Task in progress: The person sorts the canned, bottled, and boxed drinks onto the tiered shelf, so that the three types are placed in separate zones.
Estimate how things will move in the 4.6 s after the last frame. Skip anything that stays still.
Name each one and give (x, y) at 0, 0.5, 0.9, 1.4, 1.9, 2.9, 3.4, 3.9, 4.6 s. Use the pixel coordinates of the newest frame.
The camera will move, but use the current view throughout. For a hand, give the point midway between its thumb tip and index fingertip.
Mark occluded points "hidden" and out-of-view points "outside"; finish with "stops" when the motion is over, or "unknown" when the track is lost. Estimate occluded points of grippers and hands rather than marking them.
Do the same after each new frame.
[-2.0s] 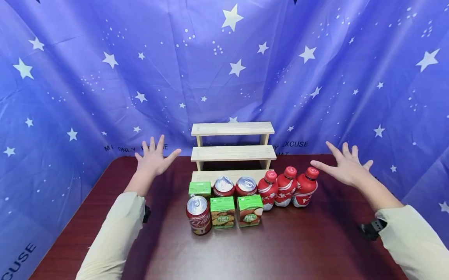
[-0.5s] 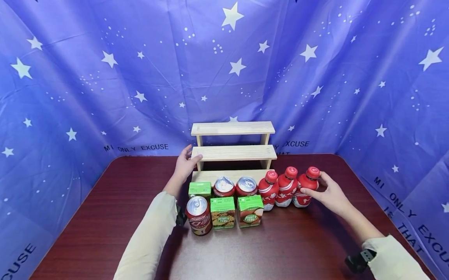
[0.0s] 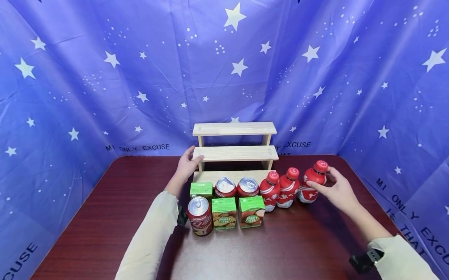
red plastic drink bottle: (313, 183) (319, 156) (312, 137) (290, 118) (267, 111) (232, 109) (224, 110) (219, 112) (218, 113)
right hand: (318, 177) (326, 148) (318, 126) (295, 105) (270, 97) (233, 98) (224, 99) (220, 100) (220, 104)

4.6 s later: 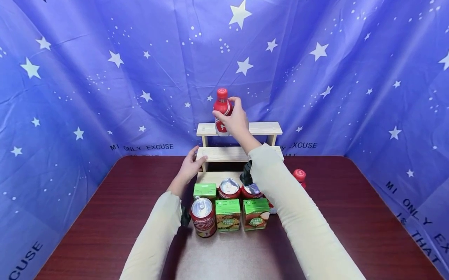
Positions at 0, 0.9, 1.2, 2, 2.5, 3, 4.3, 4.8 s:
right hand: (224, 104) (227, 108) (227, 108) (229, 109) (234, 109) (244, 111) (280, 148) (296, 161)

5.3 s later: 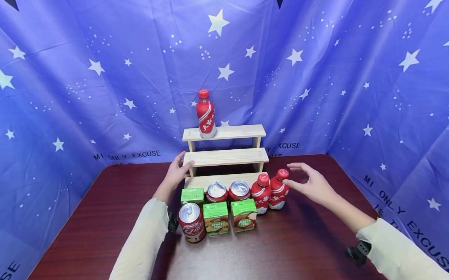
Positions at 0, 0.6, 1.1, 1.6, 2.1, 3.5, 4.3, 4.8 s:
red plastic drink bottle: (279, 190) (279, 190) (279, 190) (278, 190) (281, 190) (281, 151) (272, 136) (267, 131)
right hand: (290, 174) (292, 189) (287, 193) (282, 192) (286, 192) (285, 152) (276, 137) (272, 131)

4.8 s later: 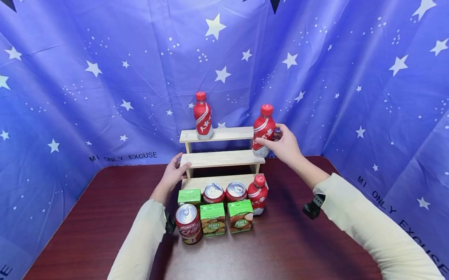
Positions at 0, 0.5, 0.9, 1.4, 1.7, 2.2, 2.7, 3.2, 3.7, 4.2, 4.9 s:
red plastic drink bottle: (263, 131) (256, 127) (248, 123) (242, 120) (239, 117) (230, 115) (224, 116) stops
right hand: (268, 132) (260, 127) (252, 124) (246, 120) (243, 116) (234, 115) (228, 116) stops

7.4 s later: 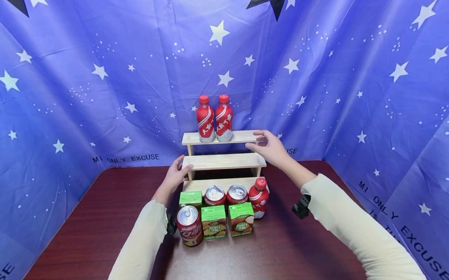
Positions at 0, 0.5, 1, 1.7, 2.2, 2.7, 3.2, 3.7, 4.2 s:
red plastic drink bottle: (258, 198) (258, 198) (258, 198) (258, 198) (259, 199) (258, 198) (264, 195) (272, 182) (277, 164)
right hand: (253, 139) (261, 160) (269, 181) (268, 200) (263, 201) (262, 200) (268, 195) (276, 182) (281, 164)

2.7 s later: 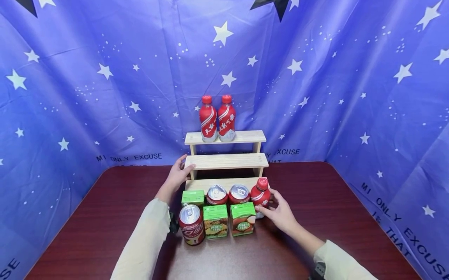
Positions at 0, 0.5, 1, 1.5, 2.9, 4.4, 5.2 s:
red plastic drink bottle: (260, 198) (266, 195) (274, 182) (279, 164) (264, 126) (250, 121) (250, 119)
right hand: (263, 200) (270, 195) (278, 182) (283, 164) (268, 124) (254, 119) (255, 119)

